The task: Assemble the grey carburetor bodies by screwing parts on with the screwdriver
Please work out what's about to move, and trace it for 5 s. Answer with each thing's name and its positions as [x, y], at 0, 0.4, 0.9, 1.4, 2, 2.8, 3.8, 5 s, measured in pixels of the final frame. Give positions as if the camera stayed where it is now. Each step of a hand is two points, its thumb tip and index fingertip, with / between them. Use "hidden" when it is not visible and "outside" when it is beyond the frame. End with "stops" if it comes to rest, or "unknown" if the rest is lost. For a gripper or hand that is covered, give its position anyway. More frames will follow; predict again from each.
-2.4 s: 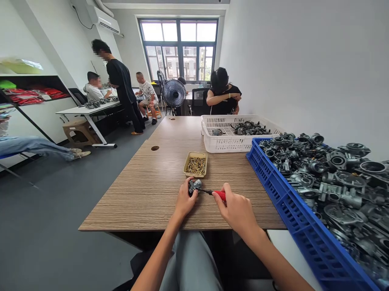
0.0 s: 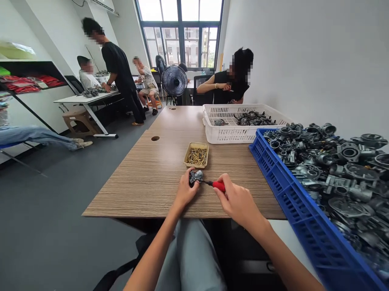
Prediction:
right hand: [216, 187]/[218, 186] [216, 189]/[218, 186] [218, 190]/[219, 188] [215, 190]/[218, 187] [218, 182]/[223, 182] [227, 190]/[210, 185] [224, 190]/[209, 186] [221, 184]/[217, 182]

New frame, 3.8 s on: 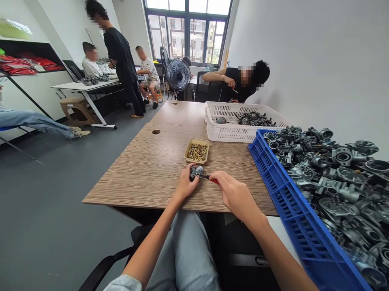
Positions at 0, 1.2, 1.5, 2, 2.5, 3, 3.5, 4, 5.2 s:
right hand: [224, 185]/[210, 181] [221, 179]/[217, 177] [220, 179]/[215, 175] [217, 181]/[215, 179] [214, 179]/[222, 182] [216, 177]/[223, 181] [223, 179]/[219, 175] [225, 180]/[219, 176] [227, 183]/[222, 182]

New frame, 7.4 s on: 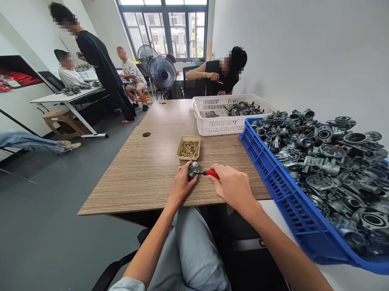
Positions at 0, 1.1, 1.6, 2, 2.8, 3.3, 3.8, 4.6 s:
red-handled screwdriver: [207, 172] [204, 173] [207, 170] [220, 161] [219, 162] [213, 167] [210, 169] [207, 170]
right hand: [211, 175]/[213, 174] [207, 176]/[211, 173] [210, 171]/[213, 168] [222, 159]/[226, 160] [221, 160]/[225, 160] [224, 170]/[217, 168] [219, 172]/[213, 169] [215, 174]/[210, 171]

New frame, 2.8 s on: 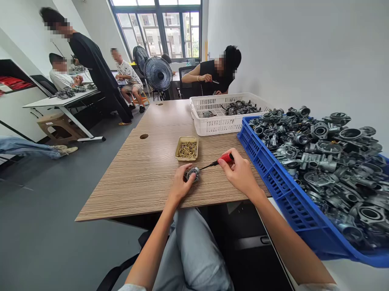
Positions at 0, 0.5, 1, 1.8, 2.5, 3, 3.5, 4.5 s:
red-handled screwdriver: [218, 162] [211, 168] [208, 170] [206, 171] [202, 175] stops
right hand: [219, 160]/[223, 160] [223, 170]/[215, 168] [218, 172]/[212, 170] [214, 174]/[209, 171] [209, 179]/[203, 178] [209, 174]/[212, 172] [209, 174]/[211, 172] [205, 173]/[210, 173]

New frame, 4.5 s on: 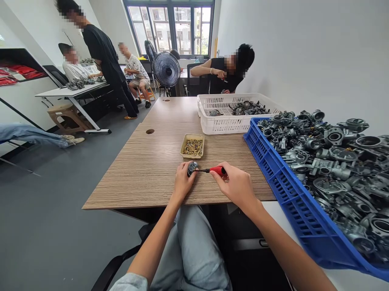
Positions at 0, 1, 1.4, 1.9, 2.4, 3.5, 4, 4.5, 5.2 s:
red-handled screwdriver: [210, 171] [209, 172] [209, 173] [215, 169] [226, 160] [219, 161] stops
grey carburetor body: [192, 168] [192, 168] [193, 168] [194, 168] [196, 169] [195, 169] [194, 170] [190, 170] [250, 150]
left hand: [195, 170]/[195, 162] [195, 170]/[195, 162] [195, 170]/[195, 161] [197, 170]/[196, 162] [201, 172]/[197, 163] [193, 168]/[195, 162] [176, 163]/[182, 162] [177, 163]/[183, 163] [180, 162]/[186, 162]
right hand: [212, 171]/[217, 172] [214, 174]/[210, 175] [211, 173]/[218, 175] [218, 167]/[222, 169] [233, 154]/[234, 161] [225, 166]/[224, 163] [191, 168]/[192, 162] [185, 170]/[188, 167] [243, 152]/[247, 148]

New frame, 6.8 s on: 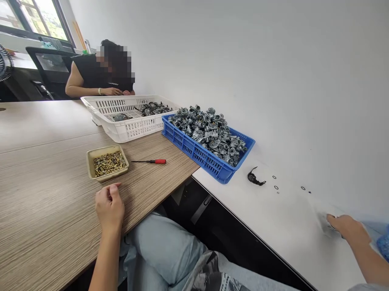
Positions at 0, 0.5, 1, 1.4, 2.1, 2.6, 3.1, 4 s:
grey carburetor body: hidden hidden hidden hidden hidden hidden [234, 140] [222, 121]

